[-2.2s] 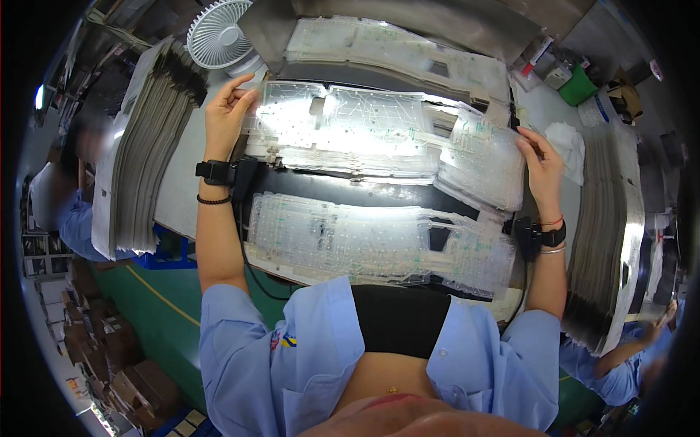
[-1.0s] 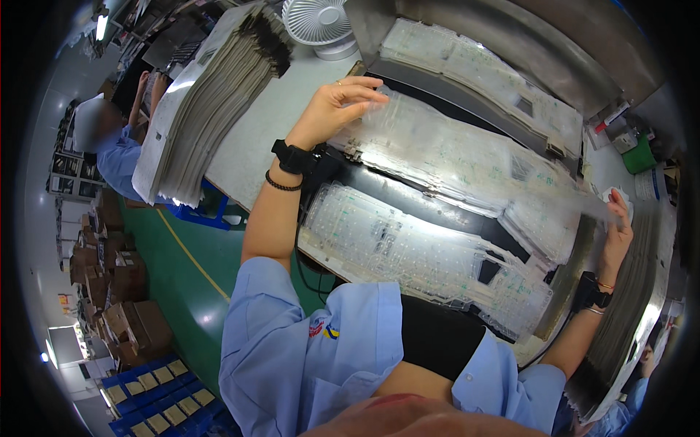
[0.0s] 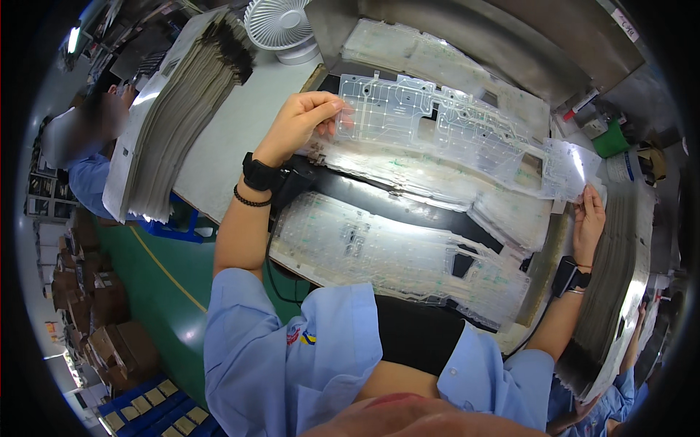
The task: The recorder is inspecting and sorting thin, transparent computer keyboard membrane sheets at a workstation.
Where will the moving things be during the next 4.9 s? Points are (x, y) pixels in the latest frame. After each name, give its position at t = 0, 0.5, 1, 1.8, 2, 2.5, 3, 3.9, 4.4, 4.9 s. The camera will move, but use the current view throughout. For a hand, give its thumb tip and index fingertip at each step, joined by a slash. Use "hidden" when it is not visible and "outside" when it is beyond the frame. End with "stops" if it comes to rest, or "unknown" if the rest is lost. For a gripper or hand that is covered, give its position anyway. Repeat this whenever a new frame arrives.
transparent keyboard membrane sheet: (476, 133) (455, 120) (429, 116) (411, 124) (411, 125) (413, 127) (459, 67) stops
transparent keyboard membrane sheet: (435, 177) (435, 177) (435, 177) (435, 177) (435, 177) (435, 177) (435, 177) (457, 164) (445, 149) (442, 151)
left hand: (337, 104)/(349, 112) (313, 89)/(324, 94) (282, 75)/(294, 75) (268, 76)/(277, 74) (268, 75)/(277, 73) (268, 73)/(275, 72) (293, 61)/(290, 47) (320, 103)/(318, 88) (306, 86)/(311, 71) (324, 99)/(334, 71)
right hand: (588, 193)/(585, 183) (576, 191)/(573, 179) (559, 194)/(557, 179) (541, 210)/(542, 186) (542, 210)/(544, 186) (547, 205)/(546, 182) (563, 146)/(562, 139) (544, 194)/(548, 183) (560, 188)/(559, 176) (576, 189)/(574, 176)

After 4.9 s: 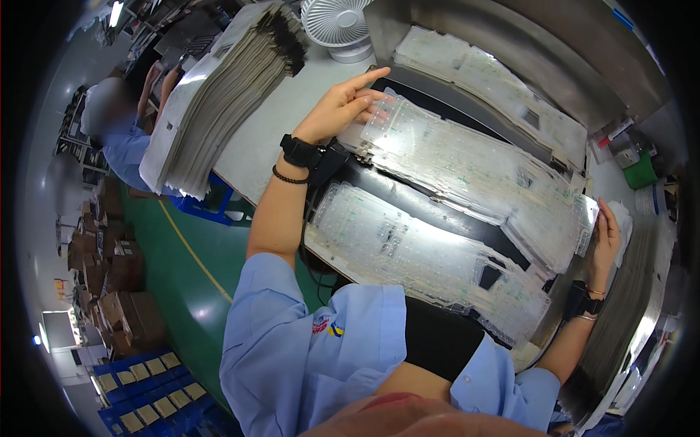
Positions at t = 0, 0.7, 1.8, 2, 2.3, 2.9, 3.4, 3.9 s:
transparent keyboard membrane sheet: (483, 162) (505, 141) (515, 139) (496, 135) (487, 132) (485, 149) (484, 150) (500, 84)
left hand: (375, 99)/(385, 73) (384, 95)/(392, 109) (383, 94)/(390, 107) (369, 87)/(377, 98) (347, 74)/(357, 81) (332, 71)/(340, 78) (333, 70)/(341, 75) (348, 68)/(338, 49)
right hand: (603, 216)/(603, 202) (615, 220)/(613, 213) (612, 218)/(609, 213) (605, 217)/(602, 209) (592, 218)/(591, 206) (582, 228)/(583, 207) (584, 224)/(583, 206) (591, 156)/(589, 150)

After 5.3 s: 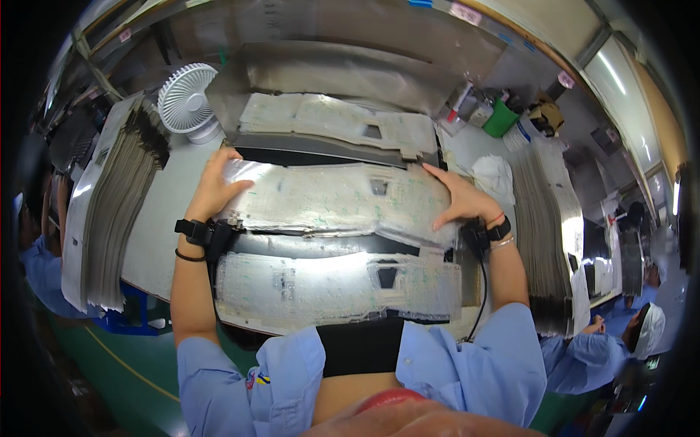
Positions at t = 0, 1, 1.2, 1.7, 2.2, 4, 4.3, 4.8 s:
transparent keyboard membrane sheet: (334, 197) (360, 191) (369, 195) (346, 195) (348, 197) (328, 188) (342, 166) (351, 160)
left hand: (247, 184)/(237, 161) (249, 194)/(247, 178) (253, 205)/(251, 188) (207, 162)/(207, 149) (240, 165)/(233, 142) (222, 172)/(228, 148) (232, 174)/(241, 171) (240, 171)/(251, 177)
right hand: (437, 222)/(430, 168) (484, 168)/(480, 160) (496, 169)/(493, 160) (444, 177)/(440, 170) (445, 179)/(438, 171) (469, 171)/(466, 159) (486, 169)/(481, 162) (483, 167)/(478, 162)

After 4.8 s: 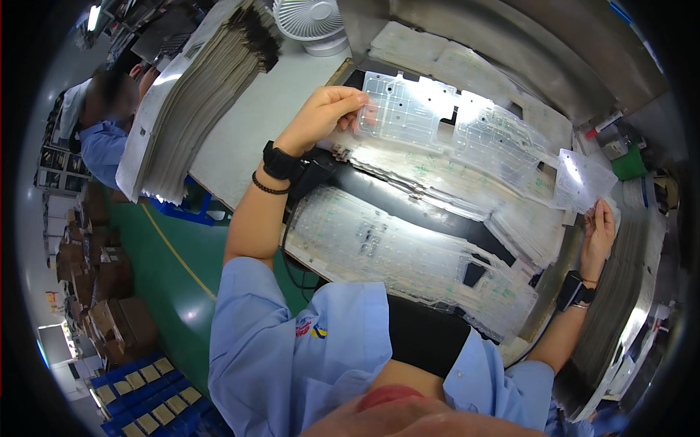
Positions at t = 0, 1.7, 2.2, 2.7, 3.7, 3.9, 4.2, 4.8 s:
transparent keyboard membrane sheet: (494, 138) (444, 129) (443, 132) (439, 136) (448, 128) (444, 130) (444, 134) (442, 135)
left hand: (363, 99)/(373, 109) (300, 68)/(309, 69) (298, 67)/(306, 68) (310, 71)/(317, 75) (314, 75)/(322, 67) stops
right hand: (600, 207)/(598, 198) (567, 217)/(566, 197) (566, 216)/(566, 196) (568, 204)/(577, 179) (538, 214)/(556, 192) (549, 213)/(554, 195) stops

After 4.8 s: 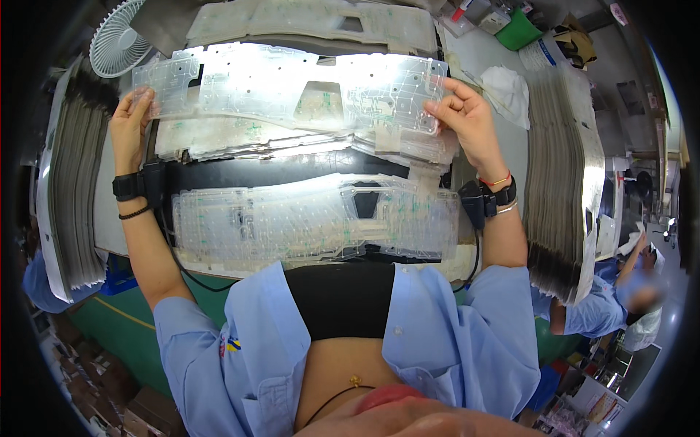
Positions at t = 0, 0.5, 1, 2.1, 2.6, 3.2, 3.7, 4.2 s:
transparent keyboard membrane sheet: (287, 83) (307, 83) (312, 15) stops
left hand: (146, 97)/(148, 89) (164, 97)/(159, 80) (170, 99)/(163, 72) (160, 98)/(159, 79) unknown
right hand: (431, 105)/(431, 85) (448, 80)/(446, 72) (457, 5)/outside (619, 383)/(602, 344) (629, 385)/(645, 345) (610, 374)/(593, 355) (656, 222)/(643, 173) (559, 39)/(544, 29)

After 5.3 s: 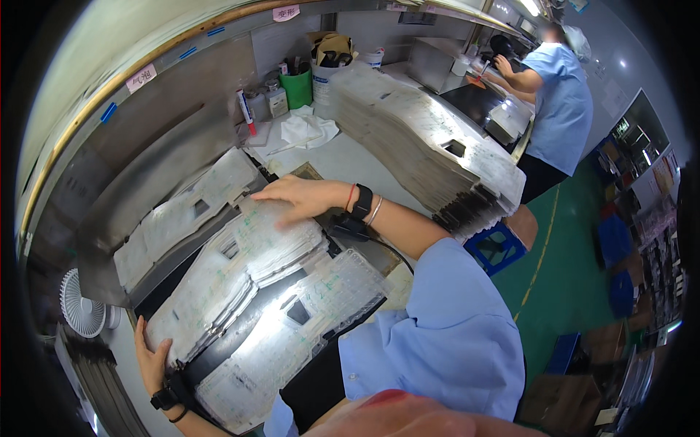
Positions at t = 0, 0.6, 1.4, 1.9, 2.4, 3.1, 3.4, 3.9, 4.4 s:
transparent keyboard membrane sheet: (219, 273) (217, 273) (202, 278) (201, 271) (195, 281) (187, 295) (194, 294) (209, 275) (212, 272)
left hand: (162, 343)/(142, 320) (138, 333)/(134, 323) (137, 336)/(128, 322) (146, 335)/(147, 327) (157, 329)/(162, 329) (159, 322)/(163, 323) (161, 323)/(164, 325) (158, 319)/(161, 320) (154, 324)/(154, 318)
right hand: (277, 214)/(270, 199) (280, 204)/(272, 188) (283, 181)/(280, 174) (301, 160)/(296, 157) (266, 172)/(256, 156) (154, 297)/(149, 290) (152, 294)/(147, 285) outside (268, 239)/(265, 238)

